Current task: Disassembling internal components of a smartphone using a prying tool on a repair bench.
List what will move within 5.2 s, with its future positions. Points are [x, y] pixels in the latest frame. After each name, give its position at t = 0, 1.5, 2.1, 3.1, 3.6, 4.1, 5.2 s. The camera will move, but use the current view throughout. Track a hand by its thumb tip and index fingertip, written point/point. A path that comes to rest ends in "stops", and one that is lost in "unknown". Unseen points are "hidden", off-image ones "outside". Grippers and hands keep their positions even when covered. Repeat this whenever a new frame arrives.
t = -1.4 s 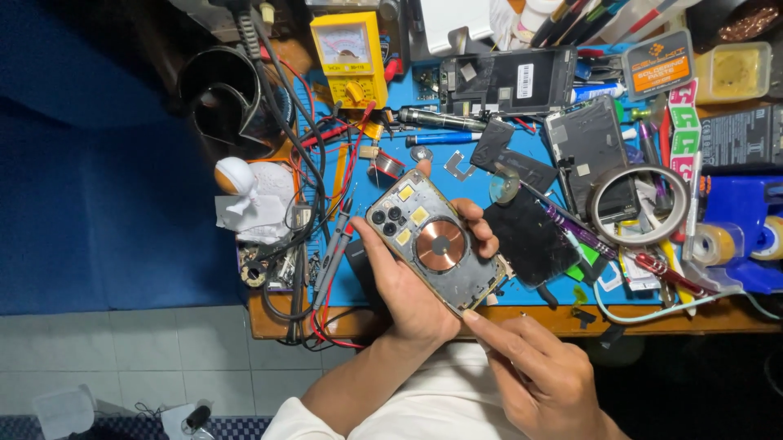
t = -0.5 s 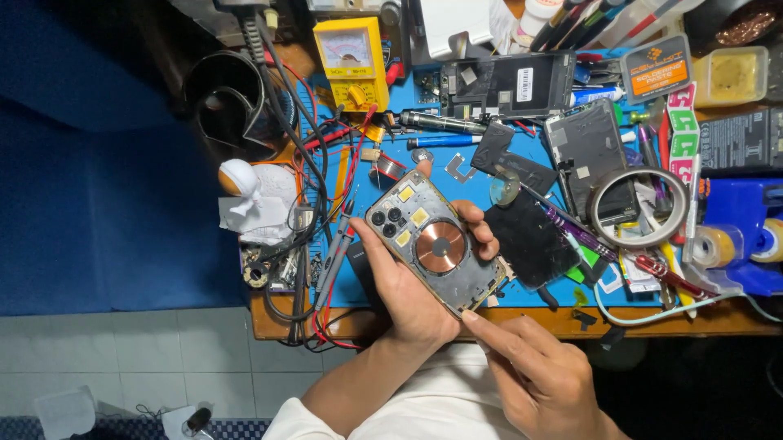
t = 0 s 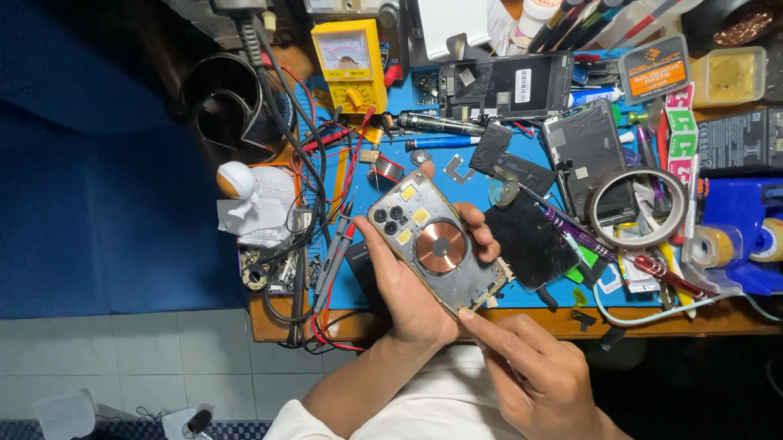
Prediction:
opened smartphone with copper coil: [437, 243] [453, 246] [447, 242] [438, 244] [447, 245] stops
left hand: [356, 219]/[428, 168] [371, 209]/[457, 166] [366, 210]/[450, 165] [365, 210]/[448, 167] [373, 207]/[460, 168] [381, 203]/[464, 171] [381, 203]/[465, 173]

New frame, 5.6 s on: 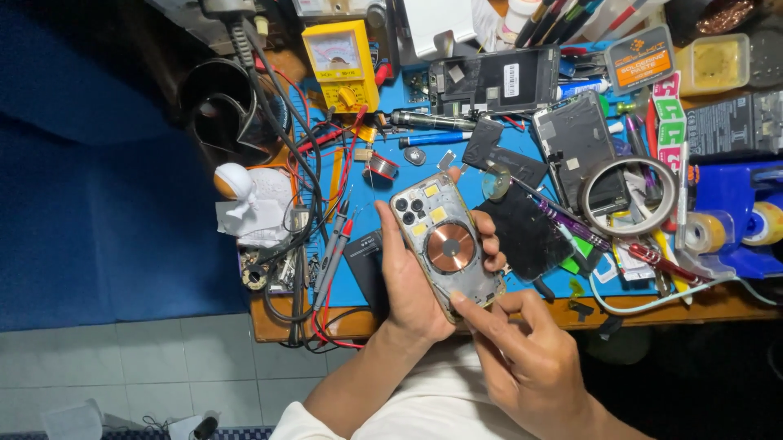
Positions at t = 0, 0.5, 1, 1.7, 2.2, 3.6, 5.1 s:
opened smartphone with copper coil: [448, 246] [455, 250] [454, 250] [450, 249] [442, 250] [464, 263] [481, 264]
metal prying tool with red handle: hidden hidden hidden hidden hidden [512, 328] [512, 310]
left hand: [376, 202]/[457, 171] [382, 205]/[464, 174] [380, 204]/[462, 172] [377, 204]/[462, 172] [366, 213]/[450, 172] [411, 338]/[446, 208] [507, 328]/[459, 211]
right hand: [481, 330]/[464, 301] [481, 325]/[461, 297] [478, 323]/[459, 295] [477, 331]/[461, 304] [476, 331]/[462, 304] [487, 301]/[501, 318] [515, 312]/[505, 319]

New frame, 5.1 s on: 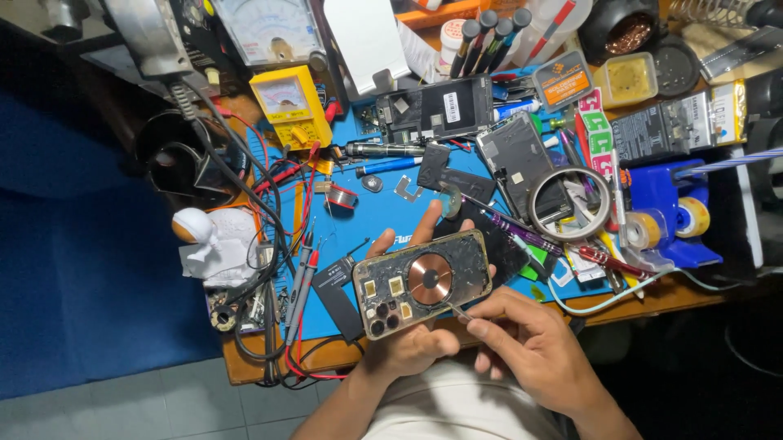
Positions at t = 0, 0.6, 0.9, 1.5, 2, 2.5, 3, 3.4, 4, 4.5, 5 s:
opened smartphone with copper coil: [423, 282] [422, 277] [420, 274] [408, 273] [390, 269] [384, 275] [388, 276] [387, 283] [397, 284] stops
metal prying tool with red handle: [472, 321] [478, 310] [474, 310] [508, 316] [453, 315] [440, 320] [445, 323] [444, 326] [457, 330] stops
left hand: [452, 341]/[399, 234] [456, 293]/[412, 250] [451, 290]/[409, 249] [407, 298]/[397, 229] [301, 320]/[370, 230] [303, 330]/[366, 240] [339, 316]/[372, 246] [296, 351]/[369, 249] [308, 351]/[387, 251] [306, 363]/[382, 250] [316, 363]/[384, 253]
right hand: [474, 324]/[467, 331] [487, 310]/[466, 308] [482, 315]/[473, 314] [499, 316]/[482, 282] [456, 320]/[448, 302] [458, 327]/[436, 307] [447, 333]/[444, 315] [448, 335]/[441, 319] [451, 345]/[457, 322] [455, 331]/[447, 325] [455, 330]/[448, 328]

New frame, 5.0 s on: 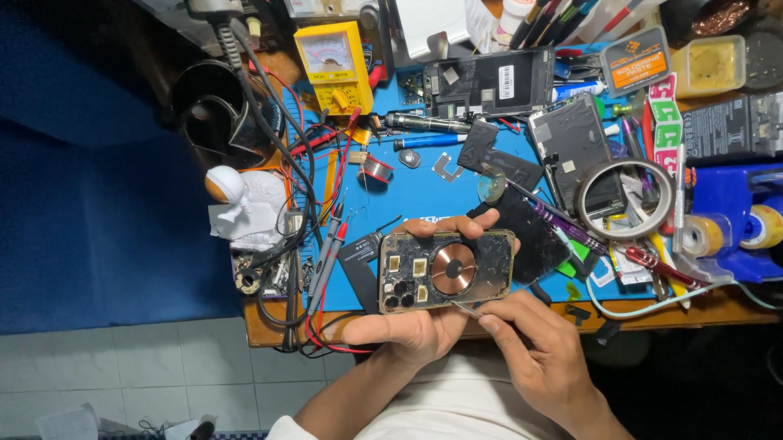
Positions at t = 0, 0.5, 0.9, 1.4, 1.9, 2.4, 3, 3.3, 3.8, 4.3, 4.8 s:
opened smartphone with copper coil: [445, 270] [442, 269] [447, 271] [453, 272] [454, 272] [457, 276] [455, 277] [457, 280] [459, 279] [461, 280] [435, 268]
metal prying tool with red handle: [485, 319] [483, 315] [485, 315] [483, 319] [491, 324] [494, 326] [490, 325] [489, 325] [488, 325] [472, 331] [502, 323]
left hand: [349, 340]/[430, 234] [354, 346]/[424, 235] [364, 357]/[427, 241] [371, 356]/[433, 240] [372, 358]/[435, 243] [376, 362]/[439, 246] [377, 363]/[438, 247] [376, 365]/[441, 248] [379, 362]/[442, 247] [366, 356]/[440, 248] [324, 259]/[426, 224]
right hand: [489, 321]/[481, 318] [489, 318]/[474, 323] [488, 320]/[475, 318] [491, 321]/[478, 320] [481, 333]/[489, 315] [479, 336]/[487, 324] [483, 334]/[483, 321] [487, 333]/[479, 324] [490, 333]/[481, 322] [476, 342]/[470, 332] [509, 333]/[502, 309]

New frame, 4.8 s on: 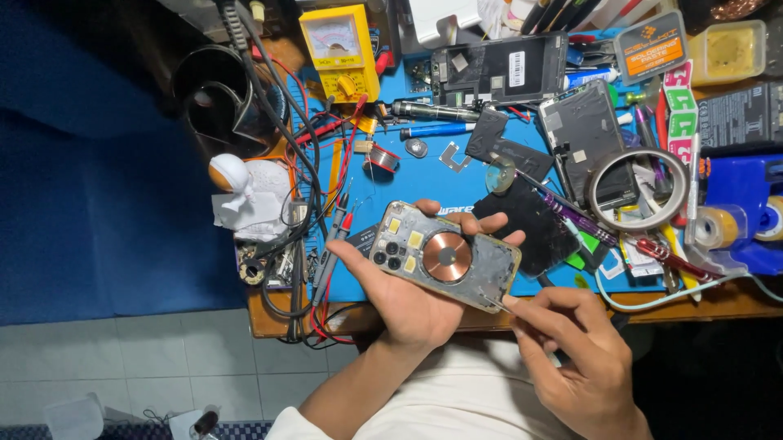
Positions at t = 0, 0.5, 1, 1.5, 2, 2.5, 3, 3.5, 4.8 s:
opened smartphone with copper coil: [444, 257] [441, 252] [450, 253] [448, 256] [446, 256] [450, 259] [462, 265] [452, 262] [460, 272]
metal prying tool with red handle: [511, 313] [488, 319] [480, 326] hidden hidden hidden hidden hidden hidden
left hand: [330, 247]/[435, 211] [338, 227]/[447, 204] [354, 220]/[463, 212] [360, 213]/[468, 218] [359, 211]/[464, 216] [362, 212]/[470, 222] [371, 215]/[478, 225] [367, 214]/[471, 223] [376, 216]/[481, 231]
right hand: [518, 323]/[511, 299] [506, 328]/[486, 305] [494, 321]/[474, 300] [493, 323]/[472, 301] [493, 322]/[469, 301] [483, 321]/[465, 298] [483, 317]/[467, 296] [481, 320]/[464, 299] [474, 319]/[462, 296]

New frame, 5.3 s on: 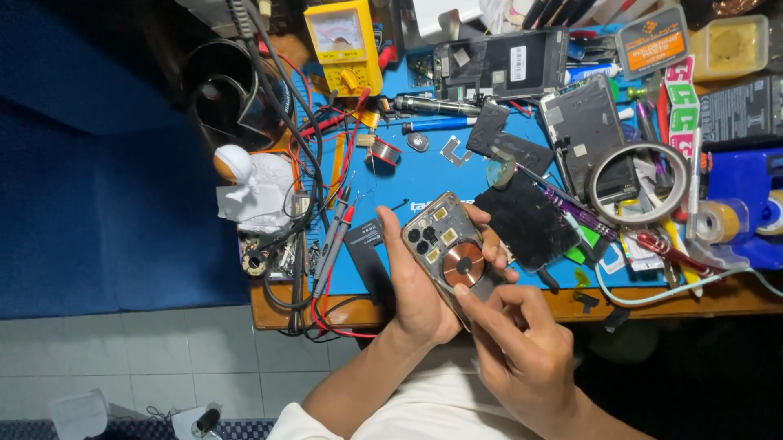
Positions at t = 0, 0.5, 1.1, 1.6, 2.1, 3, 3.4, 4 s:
opened smartphone with copper coil: [460, 260] [450, 257] [447, 255] [443, 253] [446, 257] [452, 261] stops

